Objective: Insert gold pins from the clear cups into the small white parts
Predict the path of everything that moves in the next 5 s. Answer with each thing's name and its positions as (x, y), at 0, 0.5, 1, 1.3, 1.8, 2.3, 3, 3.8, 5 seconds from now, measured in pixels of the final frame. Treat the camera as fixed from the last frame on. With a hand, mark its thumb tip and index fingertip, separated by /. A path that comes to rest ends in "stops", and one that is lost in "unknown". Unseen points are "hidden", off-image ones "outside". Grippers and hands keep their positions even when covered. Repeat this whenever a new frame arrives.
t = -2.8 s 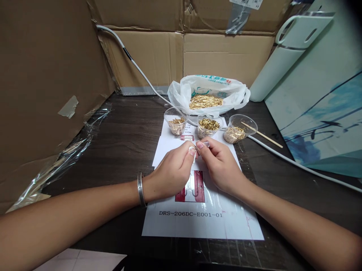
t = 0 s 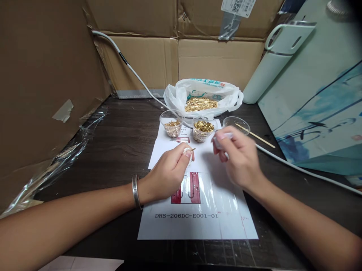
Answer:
small white tool: (222, 139) (242, 119) (236, 122) (245, 118) (221, 146) (217, 148) (216, 151) (215, 150) (208, 148)
gold pin: hidden hidden hidden (230, 126) (198, 145) (194, 146) (192, 146) (189, 144) (191, 147)
left hand: (192, 150)/(188, 164) (193, 152)/(189, 165) (193, 151)/(190, 165) (194, 152)/(190, 165) (195, 155)/(192, 164) (194, 150)/(194, 157) stops
right hand: (219, 132)/(216, 144) (234, 130)/(232, 128) (238, 130)/(230, 131) (234, 125)/(236, 125) (200, 142)/(197, 143) (198, 145)/(194, 145) (196, 148)/(193, 148) (199, 149)/(194, 140) (198, 148)/(200, 157)

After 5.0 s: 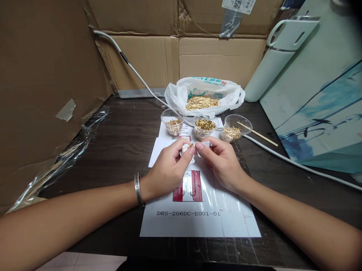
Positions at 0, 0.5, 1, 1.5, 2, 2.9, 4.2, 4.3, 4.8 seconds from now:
left hand: (196, 149)/(194, 156) (195, 148)/(190, 160) (195, 149)/(191, 159) (195, 149)/(191, 160) (195, 149)/(194, 158) (197, 150)/(198, 157) (200, 154)/(195, 164) stops

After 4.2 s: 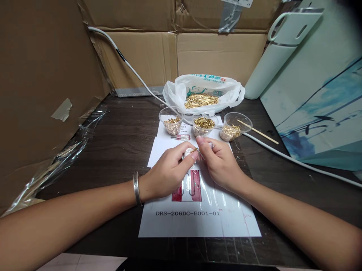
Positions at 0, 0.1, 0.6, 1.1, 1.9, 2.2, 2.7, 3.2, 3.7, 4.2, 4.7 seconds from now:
small white part: (188, 152) (188, 152) (189, 152) (188, 152) (188, 153) (188, 153) (188, 152) (189, 154) (191, 157) (190, 159) (196, 158)
left hand: (198, 153)/(194, 163) (199, 153)/(196, 162) (198, 153)/(195, 163) (198, 152)/(194, 162) (197, 153)/(196, 163) (198, 153)/(197, 161) (197, 153)/(196, 163) (198, 153)/(192, 165) (199, 157)/(188, 169) (196, 165)/(196, 166) (205, 162)/(194, 172)

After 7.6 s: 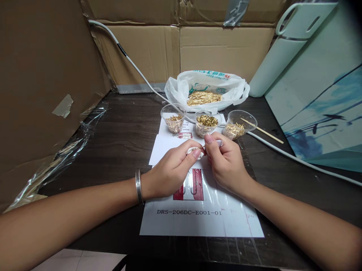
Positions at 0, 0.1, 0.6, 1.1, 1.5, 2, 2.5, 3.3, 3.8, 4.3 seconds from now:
small white tool: (219, 143) (219, 142) (218, 142) (217, 143) (214, 143) (212, 144) (210, 144) (214, 147) stops
left hand: (201, 151)/(204, 156) (201, 152)/(204, 156) (202, 152)/(203, 160) (202, 152)/(198, 165) (200, 151)/(195, 165) (199, 151)/(193, 164) (199, 151)/(196, 164) (203, 158)/(202, 165) (205, 161)/(201, 171) (204, 159)/(200, 168)
right hand: (206, 138)/(211, 156) (206, 138)/(211, 156) (206, 138)/(211, 156) (203, 138)/(211, 157) (201, 138)/(210, 156) (199, 141)/(209, 156) (198, 141)/(208, 156) (200, 144)/(211, 161) stops

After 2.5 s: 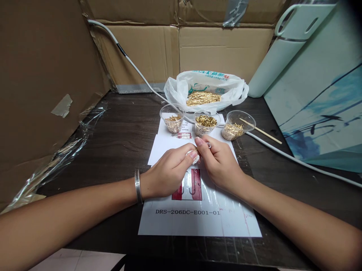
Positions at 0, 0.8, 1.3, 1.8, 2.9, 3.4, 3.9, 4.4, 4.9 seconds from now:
small white part: (194, 157) (195, 156) (197, 158) (196, 158) (196, 158) (198, 163) (199, 165) (196, 155) (195, 153)
small white tool: (209, 145) (213, 147) (213, 145) (215, 146) (214, 146) (212, 147) (211, 149) (217, 145) (217, 144)
left hand: (198, 151)/(195, 165) (202, 158)/(201, 166) (204, 162)/(199, 171) (203, 159)/(199, 169) (203, 157)/(199, 169) (197, 160)/(191, 172) (198, 162)/(191, 175) (202, 154)/(204, 161) (203, 153)/(204, 162)
right hand: (197, 141)/(206, 156) (199, 144)/(210, 162) (200, 143)/(212, 159) (201, 143)/(212, 160) (199, 143)/(207, 161) (199, 145)/(205, 165) (197, 148)/(209, 164) (203, 141)/(213, 159) (203, 140)/(215, 157)

